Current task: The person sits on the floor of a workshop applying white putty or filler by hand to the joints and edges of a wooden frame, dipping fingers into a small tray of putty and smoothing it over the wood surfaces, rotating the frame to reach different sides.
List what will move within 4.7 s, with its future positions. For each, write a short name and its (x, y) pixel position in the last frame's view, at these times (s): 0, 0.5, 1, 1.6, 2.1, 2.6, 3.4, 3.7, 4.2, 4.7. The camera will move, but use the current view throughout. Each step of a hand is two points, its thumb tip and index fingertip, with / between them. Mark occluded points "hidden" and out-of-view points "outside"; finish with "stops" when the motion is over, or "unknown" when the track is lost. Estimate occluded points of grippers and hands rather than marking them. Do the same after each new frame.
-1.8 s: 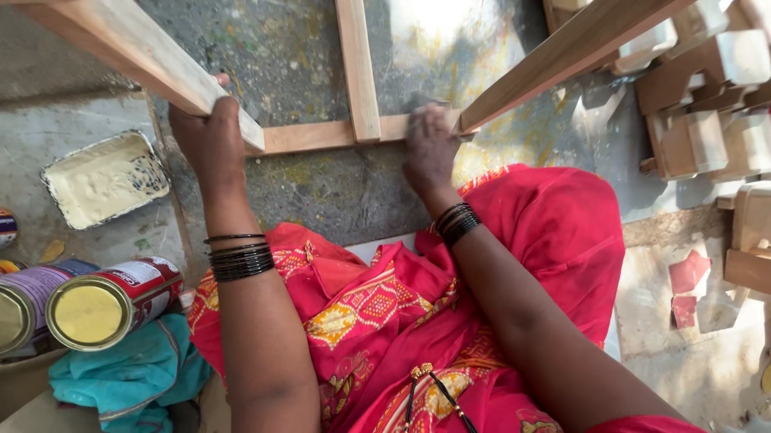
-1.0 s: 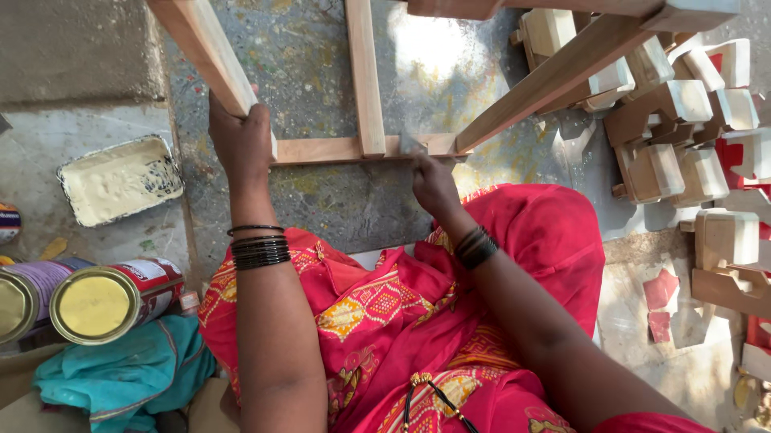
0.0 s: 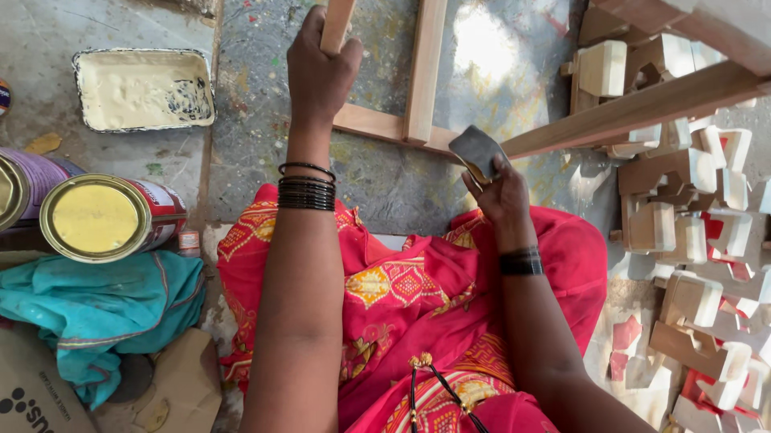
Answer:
wooden frame: (424, 84) (419, 78) (401, 74) (406, 74) (405, 69) (404, 66) (405, 68) (400, 67) stops
dark folded sandpaper: (478, 153) (465, 181) (434, 147) (390, 170) (393, 158) (434, 122) (460, 100) (356, 172) (370, 155) (425, 115)
left hand: (347, 39)/(336, 34) (335, 71)/(323, 77) (352, 159)/(336, 152) (343, 160)/(334, 153) (333, 164)/(329, 160) (337, 167)/(332, 157) (344, 164)/(340, 157) (342, 163)/(335, 153) (345, 161)/(334, 144) (346, 158)/(341, 156)
right hand: (496, 152)/(489, 141) (465, 179)/(465, 163) (415, 167)/(423, 142) (397, 181)/(394, 159) (387, 180)/(385, 172) (434, 139)/(428, 114) (457, 131)/(461, 104) (366, 189)/(363, 164) (374, 186)/(370, 164) (430, 160)/(427, 131)

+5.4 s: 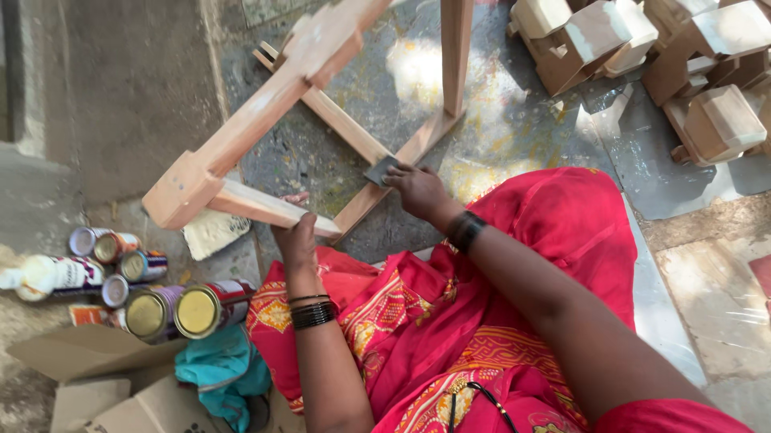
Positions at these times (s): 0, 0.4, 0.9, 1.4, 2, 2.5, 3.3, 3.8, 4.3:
wooden frame: (331, 114) (333, 96) (337, 70) (323, 81) (310, 125) (314, 115) (391, 112) (388, 92) (363, 64)
dark folded sandpaper: (383, 171) (537, 120) (525, 108) (560, 102) (421, 150) (455, 170) (514, 140) (621, 136) (509, 147)
left hand: (309, 211)/(292, 198) (331, 203)/(281, 209) outside outside (166, 57)/(171, 65) (179, 47)/(182, 55) (471, 96)/(436, 65) (513, 144)/(487, 96) (269, 101)/(213, 86)
right hand: (406, 191)/(387, 179) (553, 130)/(548, 112) (531, 115)/(532, 107) (551, 117)/(571, 94) (427, 157)/(430, 129) (459, 173)/(457, 153) (510, 149)/(518, 121) (613, 141)/(641, 99) (506, 142)/(513, 121)

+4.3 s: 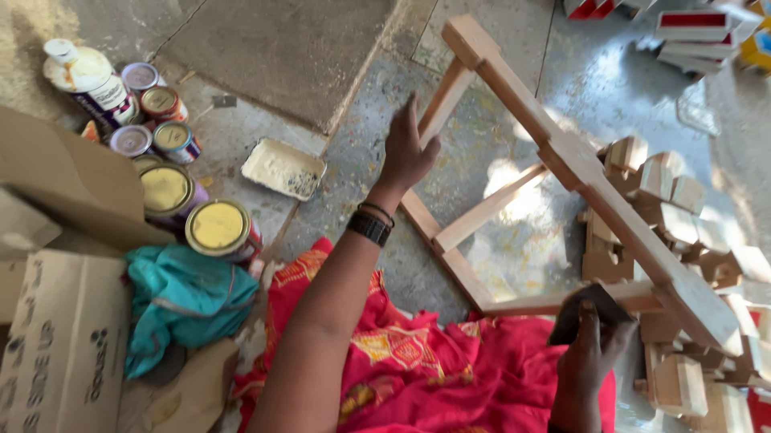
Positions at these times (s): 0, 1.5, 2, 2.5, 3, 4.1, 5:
wooden frame: (530, 178) (482, 168) (489, 159) (504, 185) (514, 183) (526, 182) (520, 176)
dark folded sandpaper: (588, 313) (557, 195) (492, 209) (603, 170) (597, 174) (696, 136) (523, 208)
left hand: (437, 138)/(414, 96) (469, 241)/(462, 217) (468, 244)/(463, 215) (463, 247)/(460, 217) (455, 247)/(452, 221) (453, 254)/(454, 240) (459, 250)/(456, 234)
right hand: (591, 308)/(603, 298) (559, 199)/(553, 185) (513, 233)/(481, 215) (616, 188)/(591, 167) (627, 174)/(609, 153) (693, 156)/(672, 129) (544, 218)/(526, 185)

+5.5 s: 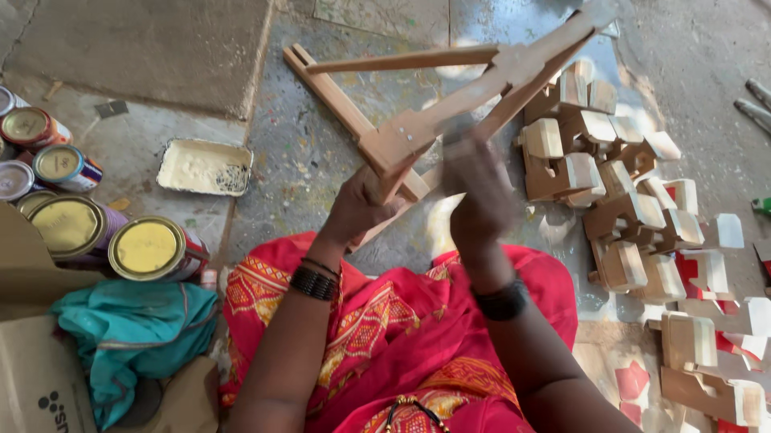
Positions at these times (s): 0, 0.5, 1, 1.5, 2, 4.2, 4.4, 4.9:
wooden frame: (416, 126) (410, 119) (422, 126) (440, 130) (479, 102) stops
dark folded sandpaper: (458, 147) (440, 189) (568, 238) (635, 370) hidden (632, 360) stops
small rectangular putty tray: (205, 167) (205, 167) (205, 167) (205, 167) (205, 167) (533, 241) (513, 230) (508, 233)
left hand: (402, 208)/(383, 185) (374, 226)/(374, 193) (367, 233)/(361, 208) (437, 219)/(419, 196) (336, 130)/(336, 126) (460, 329)/(460, 323) (435, 304)/(434, 299) (441, 307)/(444, 302)
right hand: (448, 188)/(424, 168) (447, 208)/(436, 192) (572, 252)/(560, 235) (613, 321)/(621, 316) (392, 252)/(384, 235) (551, 225)/(563, 228) (518, 251)/(536, 242) (524, 264)/(515, 235)

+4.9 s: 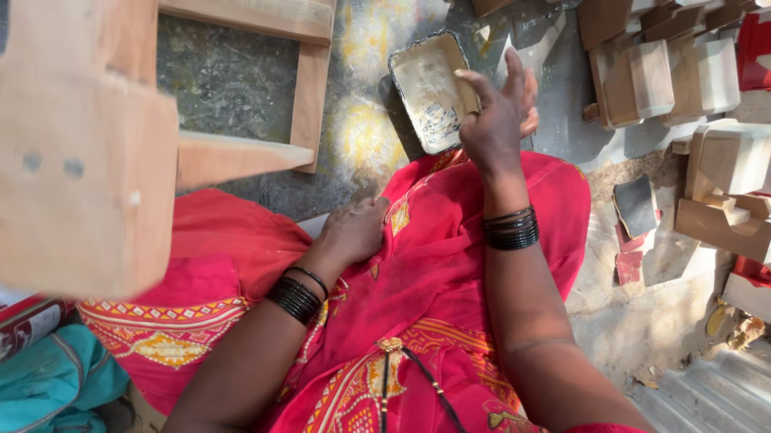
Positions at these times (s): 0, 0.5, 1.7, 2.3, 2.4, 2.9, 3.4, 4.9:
left hand: (377, 221)/(382, 210) (409, 190)/(410, 175) (421, 184)/(426, 171) (424, 183)/(424, 166) stops
right hand: (479, 123)/(459, 82) (442, 120)/(420, 109) (408, 137)/(351, 138) (186, 47)/(102, 86) (192, 48)/(121, 86) (223, 65)/(155, 95) (286, 61)/(216, 95) (342, 131)/(129, 86)

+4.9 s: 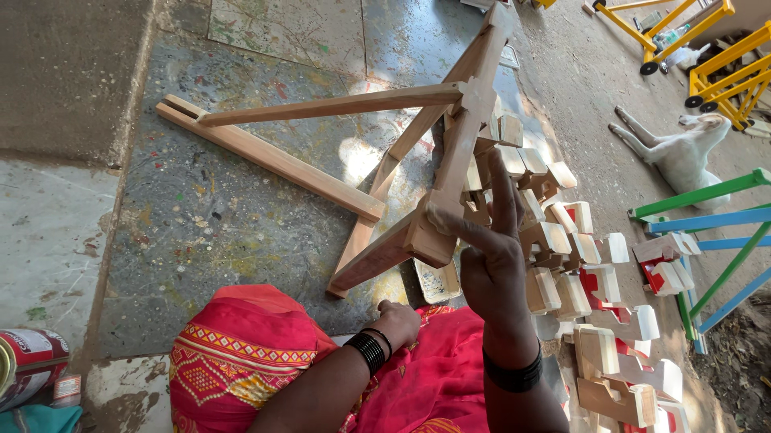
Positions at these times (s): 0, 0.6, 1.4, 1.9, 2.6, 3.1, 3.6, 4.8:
right hand: (476, 256)/(435, 218) (472, 232)/(432, 230) (466, 244)/(434, 232) (475, 239)/(441, 227) (467, 247)/(449, 230) (483, 247)/(454, 240) (499, 249)/(452, 260) (483, 246)/(473, 228)

